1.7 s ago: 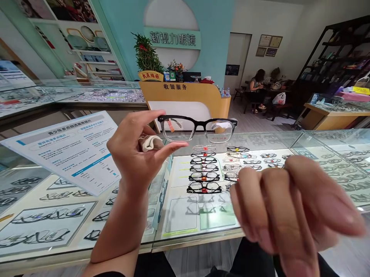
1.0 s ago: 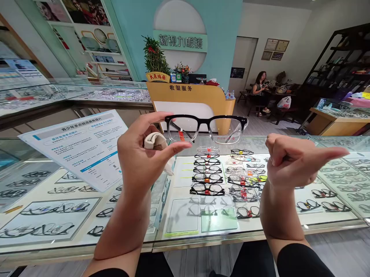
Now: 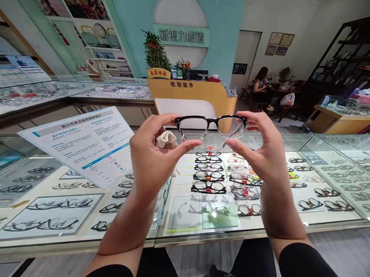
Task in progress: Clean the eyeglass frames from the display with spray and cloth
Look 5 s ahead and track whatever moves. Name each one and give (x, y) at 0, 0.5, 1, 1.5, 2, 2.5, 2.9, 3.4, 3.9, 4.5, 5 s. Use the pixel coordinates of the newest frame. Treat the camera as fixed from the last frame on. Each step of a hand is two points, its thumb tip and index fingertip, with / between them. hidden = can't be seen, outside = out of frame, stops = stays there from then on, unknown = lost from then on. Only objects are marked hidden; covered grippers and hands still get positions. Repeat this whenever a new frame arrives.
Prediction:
left hand: (203, 142)/(183, 119) (203, 139)/(184, 119) (206, 139)/(183, 118) (205, 140)/(185, 117) (205, 139)/(185, 117) (206, 139)/(184, 115) (204, 138)/(185, 115) (198, 135)/(181, 111) (197, 134)/(182, 114) (198, 134)/(182, 115) (197, 134)/(178, 114)
right hand: (224, 141)/(233, 115) (226, 138)/(232, 115) (225, 140)/(230, 116) (223, 140)/(227, 117) (222, 141)/(226, 120) (222, 141)/(224, 122) (222, 141)/(225, 122) (220, 136)/(231, 114) (222, 134)/(234, 113) (223, 135)/(235, 111) (223, 135)/(229, 110)

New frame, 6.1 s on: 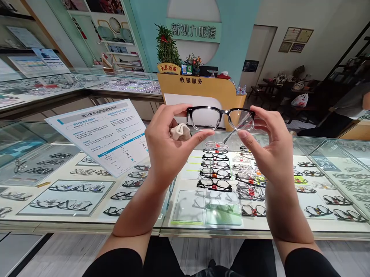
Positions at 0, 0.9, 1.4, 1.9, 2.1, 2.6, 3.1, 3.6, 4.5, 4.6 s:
black-rimmed eyeglasses: (221, 119) (225, 113) (219, 110) (223, 113) (224, 115) (222, 116) (223, 117) (225, 118) (225, 116) (224, 119)
beige cleaning cloth: (180, 132) (186, 132) (181, 129) (183, 132) (183, 134) (182, 133) (183, 132) (185, 132) (189, 129) (193, 131)
left hand: (213, 133)/(195, 108) (216, 129)/(192, 93) (208, 128)/(180, 95) (213, 131)/(185, 95) (215, 132)/(186, 97) (212, 133)/(183, 97) (212, 133)/(186, 94) (215, 134)/(191, 96) (217, 130)/(197, 99) (220, 136)/(202, 102)
right hand: (237, 133)/(246, 108) (238, 132)/(261, 100) (282, 122)/(271, 110) (286, 116)/(266, 116) (270, 118)/(259, 104) (263, 120)/(251, 105) (266, 120)/(248, 108) (270, 122)/(249, 111) (264, 115)/(254, 103) (256, 120)/(254, 104)

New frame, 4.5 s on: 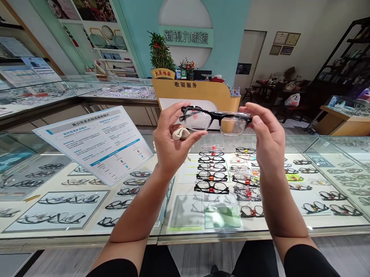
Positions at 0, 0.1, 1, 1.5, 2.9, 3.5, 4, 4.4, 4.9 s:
black-rimmed eyeglasses: (216, 120) (215, 123) (220, 129) (215, 123) (248, 149) stops
thin metal-rimmed eyeglasses: hidden hidden hidden hidden hidden hidden hidden (234, 134) (205, 148)
beige cleaning cloth: (181, 134) (185, 136) (190, 141) (201, 155) hidden hidden hidden (214, 154) (195, 171)
left hand: (209, 134)/(188, 104) (212, 139)/(193, 107) (217, 142)/(202, 118) (222, 133)/(214, 134) (246, 156)/(246, 158) (248, 152)/(246, 151) (250, 151)/(250, 151) (235, 137)/(227, 138) (205, 152)/(201, 154)
right hand: (252, 118)/(243, 106) (245, 123)/(243, 108) (226, 135)/(223, 137) (222, 135)/(215, 135) (281, 137)/(277, 146) (272, 142)/(275, 157) (294, 138)/(287, 155) (285, 138)/(282, 155) (213, 151)/(213, 158)

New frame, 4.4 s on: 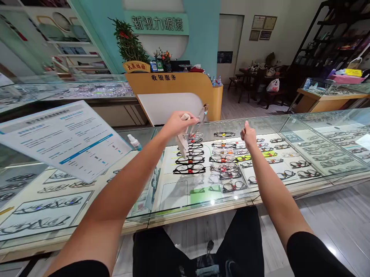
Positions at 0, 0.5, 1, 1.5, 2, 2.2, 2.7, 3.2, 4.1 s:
thin metal-rimmed eyeglasses: (200, 118) (175, 134) (178, 135) (181, 134) (183, 135) (184, 135) (187, 136) (188, 139) (158, 126)
beige cleaning cloth: (183, 138) (168, 157) (169, 156) (170, 157) (171, 158) (171, 159) (173, 159) (174, 151) (165, 157)
left hand: (200, 120)/(195, 123) (175, 138)/(174, 141) (179, 142)/(178, 143) (177, 141)/(178, 143) (180, 143)/(178, 146) (181, 144)/(179, 146) (183, 145)/(182, 147) (184, 146)/(184, 147) (159, 132)/(161, 135)
right hand: (247, 118)/(249, 134) (179, 135)/(185, 143) (177, 147)/(182, 148) (196, 132)/(196, 135) (181, 143)/(189, 129) (180, 144)/(188, 128) (189, 144)/(191, 126) (192, 144)/(192, 129) (183, 147)/(192, 150)

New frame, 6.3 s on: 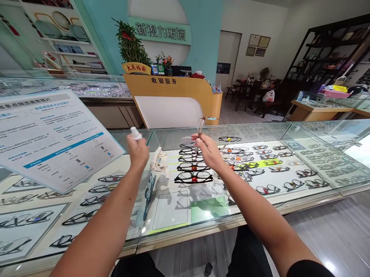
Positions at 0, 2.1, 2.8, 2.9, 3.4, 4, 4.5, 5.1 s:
thin metal-rimmed eyeglasses: (201, 127) (198, 134) (199, 134) (199, 135) (199, 133) (199, 134) (198, 134) (186, 139)
beige cleaning cloth: (159, 162) (159, 162) (159, 162) (159, 162) (159, 162) (158, 156) (157, 150) (170, 149)
small spray bottle: (136, 136) (150, 139) (126, 145) (126, 145) stops
left hand: (151, 134)/(144, 137) (158, 136)/(156, 139) (136, 146)/(125, 139) (136, 146)/(122, 140) (151, 141)/(140, 128) (156, 142)/(152, 141) (155, 130)/(153, 135) (166, 132)/(163, 138)
right hand: (197, 139)/(190, 139) (196, 136)/(187, 143) (197, 135)/(188, 142) (197, 135)/(188, 142) (197, 135)/(188, 142) (196, 135)/(188, 143) (196, 135)/(187, 142) (183, 148)/(173, 157)

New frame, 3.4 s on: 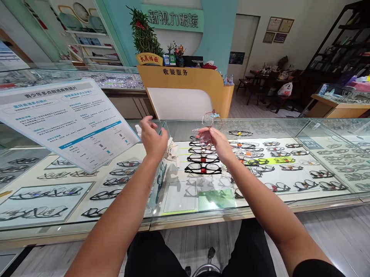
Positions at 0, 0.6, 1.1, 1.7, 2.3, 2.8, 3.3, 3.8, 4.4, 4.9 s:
thin metal-rimmed eyeglasses: (210, 125) (210, 126) (209, 125) (197, 130) (196, 131) (196, 133) (193, 133) (194, 133) (192, 135) (195, 137)
beige cleaning cloth: (172, 151) (169, 145) (170, 139) (184, 137) (191, 134) (191, 136) (189, 138) (190, 139) (188, 142) (189, 144)
left hand: (163, 130)/(152, 118) (167, 132)/(164, 131) (166, 120)/(165, 125) (178, 121)/(174, 127) (189, 130)/(185, 135) (195, 133)/(185, 129) (196, 135)/(186, 130) (198, 135)/(187, 118) (199, 141)/(195, 141) (189, 130)/(192, 145)
right hand: (208, 126)/(198, 133) (207, 126)/(198, 134) (207, 126)/(198, 133) (194, 138)/(184, 147) (193, 140)/(186, 150) (192, 142)/(187, 155) (193, 141)/(189, 156) (194, 140)/(191, 156) (194, 142)/(193, 158) (193, 144)/(193, 159)

